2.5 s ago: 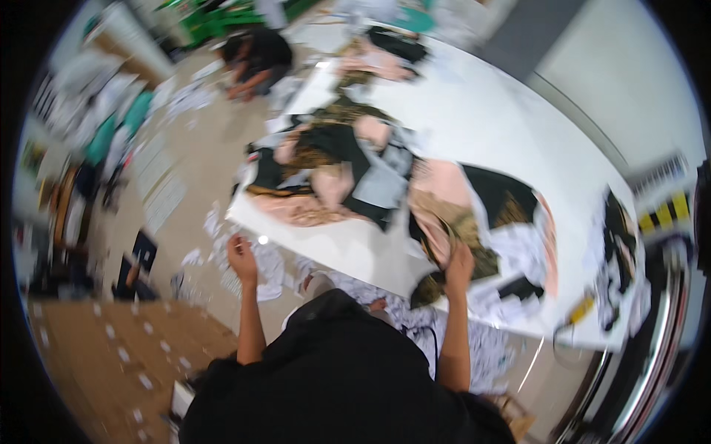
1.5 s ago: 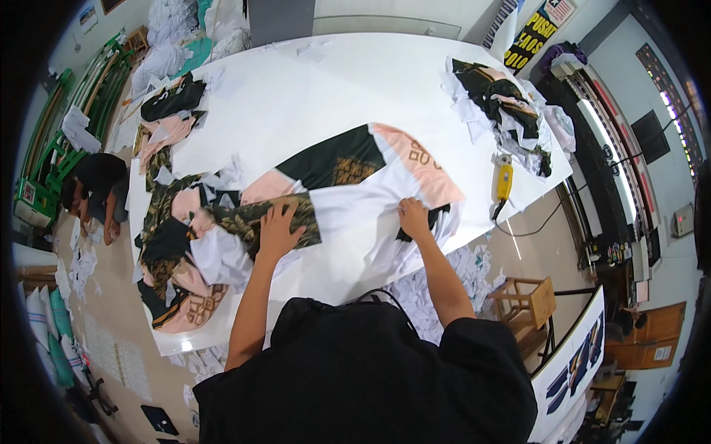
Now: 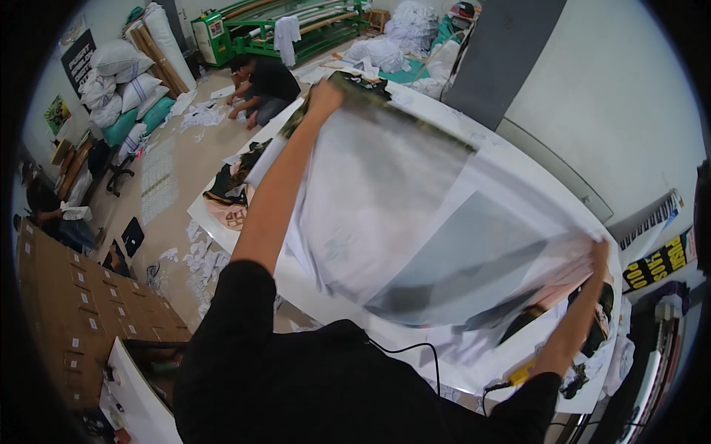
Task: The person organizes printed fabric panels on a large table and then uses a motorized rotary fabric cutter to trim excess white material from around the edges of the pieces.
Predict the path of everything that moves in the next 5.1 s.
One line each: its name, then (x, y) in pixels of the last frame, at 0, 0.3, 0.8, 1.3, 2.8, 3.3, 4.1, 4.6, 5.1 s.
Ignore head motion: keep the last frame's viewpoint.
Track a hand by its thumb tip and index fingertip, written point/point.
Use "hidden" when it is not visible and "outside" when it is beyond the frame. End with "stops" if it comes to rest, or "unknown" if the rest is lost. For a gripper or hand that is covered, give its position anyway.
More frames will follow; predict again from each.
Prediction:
yellow electric rotary fabric cutter: (522, 374) (522, 374) (522, 374) (522, 374) (522, 374) (522, 374) (543, 348) (509, 372) (441, 355)
landscape-printed jersey fabric: (422, 211) (487, 130) (451, 174) (425, 194) (419, 214) (424, 214) (419, 213) (416, 211) (405, 214)
left hand: (338, 91)/(334, 87) outside (287, 130)/(290, 116) (308, 196)/(312, 188) (341, 260)/(325, 230) unknown

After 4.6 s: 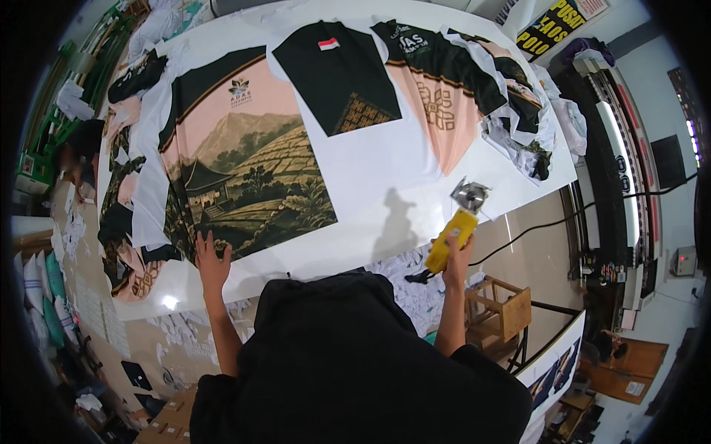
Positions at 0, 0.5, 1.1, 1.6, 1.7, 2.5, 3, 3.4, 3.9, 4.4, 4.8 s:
yellow electric rotary fabric cutter: (455, 230) (390, 260) (378, 241) (372, 218) (370, 210) (351, 152) (338, 121) (330, 101) (326, 91) (321, 82) (313, 71)
landscape-printed jersey fabric: (256, 150) (250, 160) (247, 161) (247, 160) (246, 160) (242, 159) (241, 159) (240, 159) (240, 159) (238, 160) (235, 157)
left hand: (228, 248)/(209, 231) (241, 256)/(217, 228) (243, 255)/(217, 227) (244, 255)/(217, 227) (244, 256)/(217, 227) (244, 260)/(217, 230) (244, 263)/(217, 232) unknown
right hand: (451, 234)/(458, 230) (376, 279)/(391, 255) (358, 262)/(374, 240) (352, 239)/(370, 218) (350, 231)/(367, 210) (326, 167)/(345, 146) (314, 129)/(331, 113) (308, 109)/(324, 95) (305, 96)/(321, 83) (300, 86)/(315, 73) (292, 75)/(307, 62)

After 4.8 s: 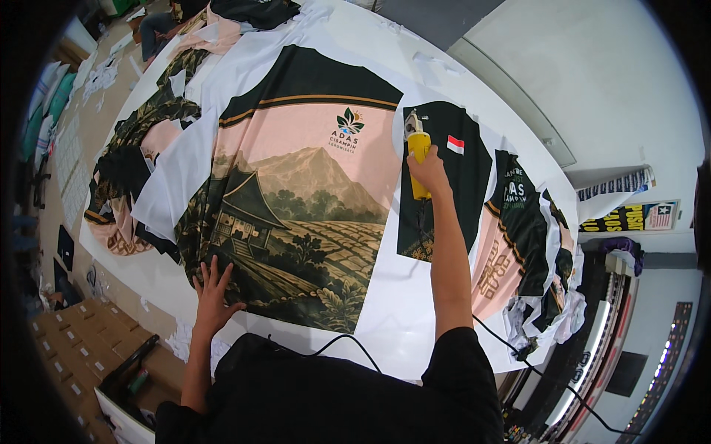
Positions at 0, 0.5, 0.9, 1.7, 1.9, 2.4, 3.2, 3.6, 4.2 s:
yellow electric rotary fabric cutter: (419, 147) (417, 122) (422, 95) (403, 280) (365, 324) (334, 341) (332, 320) (330, 313) (330, 296)
landscape-printed jersey fabric: (298, 191) (297, 187) (291, 183) (266, 209) (258, 223) (252, 231) (256, 233) (255, 232) (257, 226)
left hand: (243, 311)/(230, 264) (243, 313)/(230, 267) (238, 314)/(226, 270) (300, 285)/(290, 230) (255, 313)/(253, 257) (253, 313)/(255, 262) (257, 316)/(262, 266) (257, 315)/(264, 267) (259, 307)/(266, 269)
right hand: (411, 155)/(430, 151) (410, 129)/(429, 128) (415, 98)/(433, 101) (394, 292)/(406, 293) (358, 338)/(374, 333) (327, 355)/(346, 351) (323, 334)/(344, 333) (320, 326)/(341, 327) (316, 304)/(337, 313)

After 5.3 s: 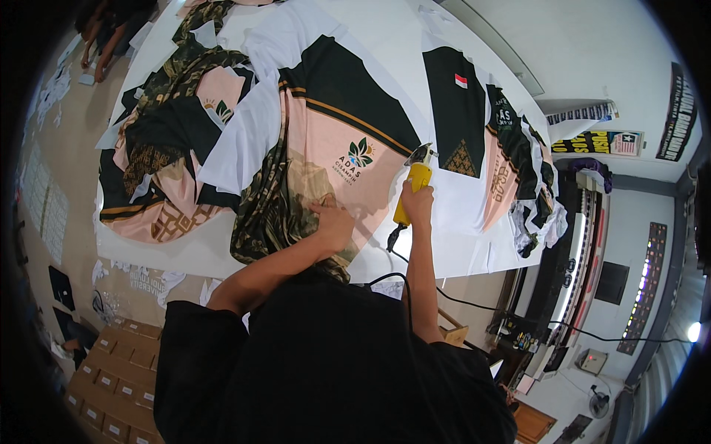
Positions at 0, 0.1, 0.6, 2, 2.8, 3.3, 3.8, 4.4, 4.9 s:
yellow electric rotary fabric cutter: (418, 178) (421, 173) (429, 164) (435, 242) (408, 223) (407, 205) (402, 172) (399, 152) (406, 214)
landscape-printed jersey fabric: (322, 159) (323, 158) (323, 156) (305, 162) (302, 169) (302, 167) (301, 164) (301, 164) (296, 177)
left hand: (342, 229)/(342, 220) (341, 229)/(341, 221) (339, 229)/(338, 216) (326, 241)/(321, 213) (326, 240)/(322, 217) (327, 240)/(321, 216) (330, 239)/(321, 218) (341, 209)/(329, 172) (329, 238)/(320, 193)
right hand: (407, 180)/(421, 190) (410, 175)/(425, 186) (418, 164)/(433, 176) (431, 255)/(442, 251) (404, 236)/(417, 232) (402, 217)/(415, 214) (397, 184)/(411, 181) (396, 166)/(410, 159) (404, 228)/(416, 221)

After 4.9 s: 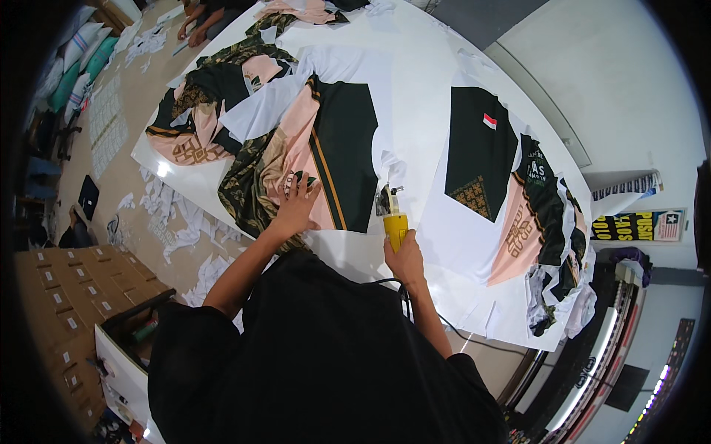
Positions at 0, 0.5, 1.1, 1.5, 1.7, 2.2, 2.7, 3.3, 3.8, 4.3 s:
yellow electric rotary fabric cutter: (394, 226) (396, 189) (397, 158) (395, 143) (394, 133) (388, 99) (433, 112) (497, 246) (486, 276) (444, 242)
landscape-printed jersey fabric: (302, 161) (303, 161) (305, 163) (305, 162) (304, 163) (305, 163) (301, 184) (404, 244) (345, 134) (347, 124)
left hand: (316, 230)/(319, 183) (315, 232)/(319, 184) (311, 238)/(317, 191) (310, 240)/(317, 193) (309, 240)/(316, 193) (311, 240)/(321, 206) (312, 183)/(295, 164) (402, 258)/(419, 241) (330, 95)/(313, 79) (368, 191)/(362, 166)
right hand: (388, 239)/(405, 238) (388, 201)/(407, 200) (390, 169)/(409, 168) (389, 155)/(407, 153) (388, 145)/(406, 142) (381, 107)/(401, 106) (426, 114)/(437, 124) (493, 248)/(493, 251) (481, 279)/(479, 282) (438, 248)/(440, 251)

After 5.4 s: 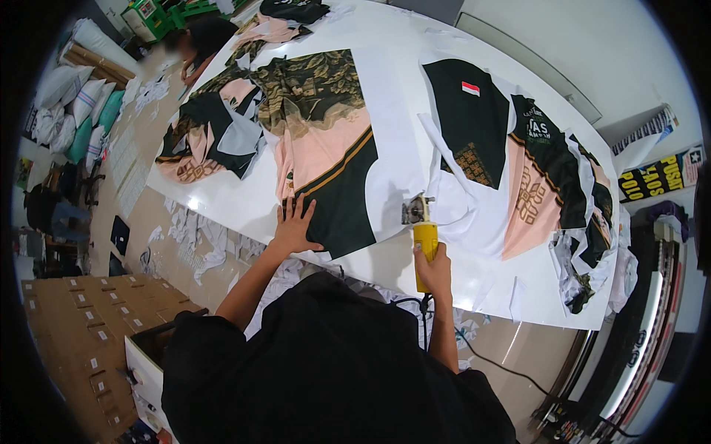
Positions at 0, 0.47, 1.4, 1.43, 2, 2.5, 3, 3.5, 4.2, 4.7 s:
yellow electric rotary fabric cutter: (424, 239) (413, 262) (393, 286) (392, 286) (388, 272) (381, 248) (379, 228) (383, 206) (399, 189) (393, 203)
landscape-printed jersey fabric: (324, 150) (322, 153) (324, 169) (323, 169) (322, 167) (322, 164) (322, 164) (327, 163) (323, 158) (319, 163)
left hand: (320, 250)/(313, 200) (313, 257)/(307, 208) (321, 263)/(323, 218) (321, 263)/(323, 218) unknown
right hand: (419, 249)/(431, 252) (406, 272)/(423, 274) (386, 302)/(405, 296) (386, 301)/(404, 295) (382, 287)/(400, 282) (375, 260)/(394, 260) (370, 238)/(391, 241) (370, 214)/(393, 219) (385, 194)/(411, 201) (384, 215)/(406, 212)

